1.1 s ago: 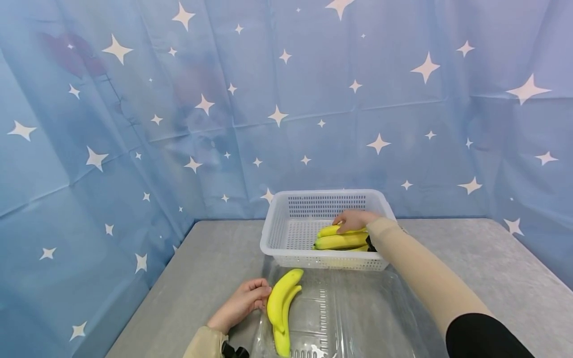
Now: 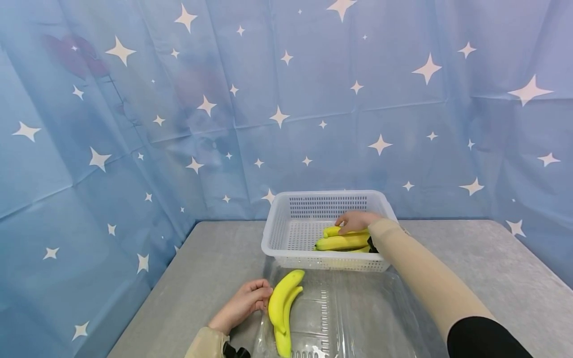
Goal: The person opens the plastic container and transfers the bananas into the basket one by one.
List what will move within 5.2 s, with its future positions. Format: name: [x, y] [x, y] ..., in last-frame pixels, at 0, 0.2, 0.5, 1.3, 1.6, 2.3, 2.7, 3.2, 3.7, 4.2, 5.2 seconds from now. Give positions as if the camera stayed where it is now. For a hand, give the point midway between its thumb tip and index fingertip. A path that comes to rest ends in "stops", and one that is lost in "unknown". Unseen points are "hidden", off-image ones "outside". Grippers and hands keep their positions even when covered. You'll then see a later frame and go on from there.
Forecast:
right hand: [343, 230] [344, 229] [343, 223] [322, 211] [308, 235] [296, 283] [295, 297] [290, 303] [293, 300] [294, 299] [297, 295]

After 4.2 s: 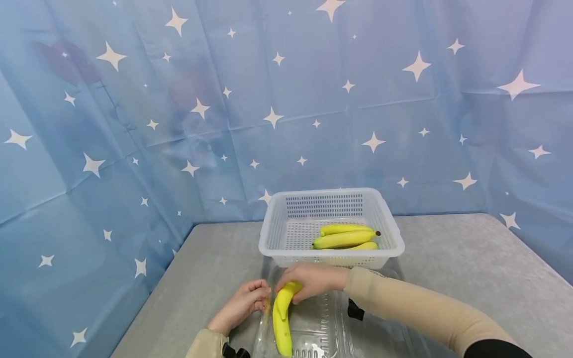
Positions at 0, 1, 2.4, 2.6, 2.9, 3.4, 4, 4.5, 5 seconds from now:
yellow banana: [284, 294] [287, 291] [288, 284] [288, 282] [288, 282] [289, 281] [289, 280] [288, 278] [286, 270]
right hand: [291, 298] [294, 294] [292, 285] [292, 285] [291, 284] [292, 285] [291, 283] [291, 283] [288, 276]

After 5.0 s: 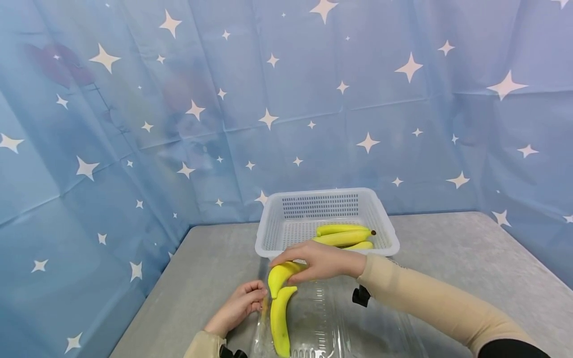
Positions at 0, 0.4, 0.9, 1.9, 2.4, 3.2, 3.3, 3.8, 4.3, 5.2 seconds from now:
yellow banana: [283, 271] [285, 264] [288, 248] [293, 232] [295, 224] [298, 215] [298, 214] [301, 210] [303, 212] [303, 218]
right hand: [285, 277] [286, 270] [290, 253] [296, 237] [299, 230] [300, 221] [300, 220] [304, 215] [306, 217] [306, 223]

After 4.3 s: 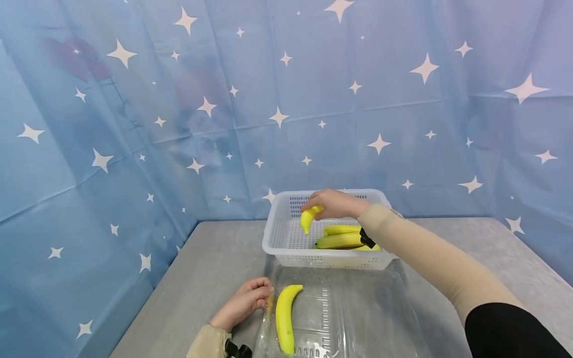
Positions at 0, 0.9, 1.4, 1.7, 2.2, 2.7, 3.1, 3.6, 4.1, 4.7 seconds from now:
yellow banana: [312, 212] [311, 217] [310, 224] [311, 226] [312, 230] [316, 229] stops
right hand: [314, 217] [314, 223] [314, 228] [314, 231] [316, 235] [320, 234] [321, 233] [327, 229] stops

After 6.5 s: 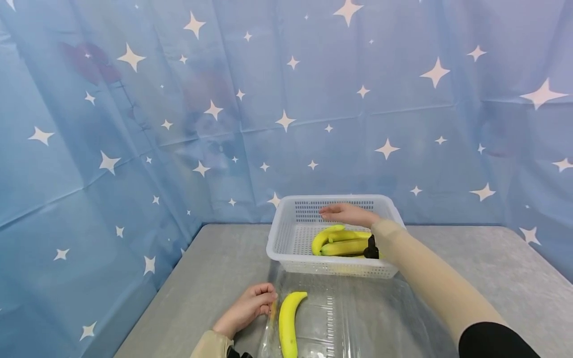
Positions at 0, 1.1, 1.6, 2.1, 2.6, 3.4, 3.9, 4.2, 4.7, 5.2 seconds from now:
yellow banana: [286, 323] [286, 323] [286, 323] [286, 323] [292, 328] [296, 325] [295, 317] [296, 314] stops
right hand: [328, 214] [302, 272] [300, 310] [297, 322] [300, 336] [303, 327] [301, 317] [303, 313] stops

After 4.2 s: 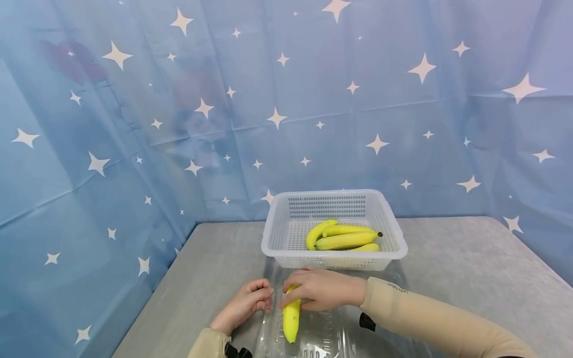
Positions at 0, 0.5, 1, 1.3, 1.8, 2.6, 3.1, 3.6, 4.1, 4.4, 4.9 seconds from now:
yellow banana: [291, 308] [293, 307] [292, 306] [290, 305] [290, 302] [288, 298] [288, 291] [289, 286] [290, 273] [292, 270] [296, 262]
right hand: [298, 307] [299, 305] [298, 305] [296, 304] [295, 301] [294, 297] [293, 290] [295, 285] [296, 275] [298, 271] [303, 263]

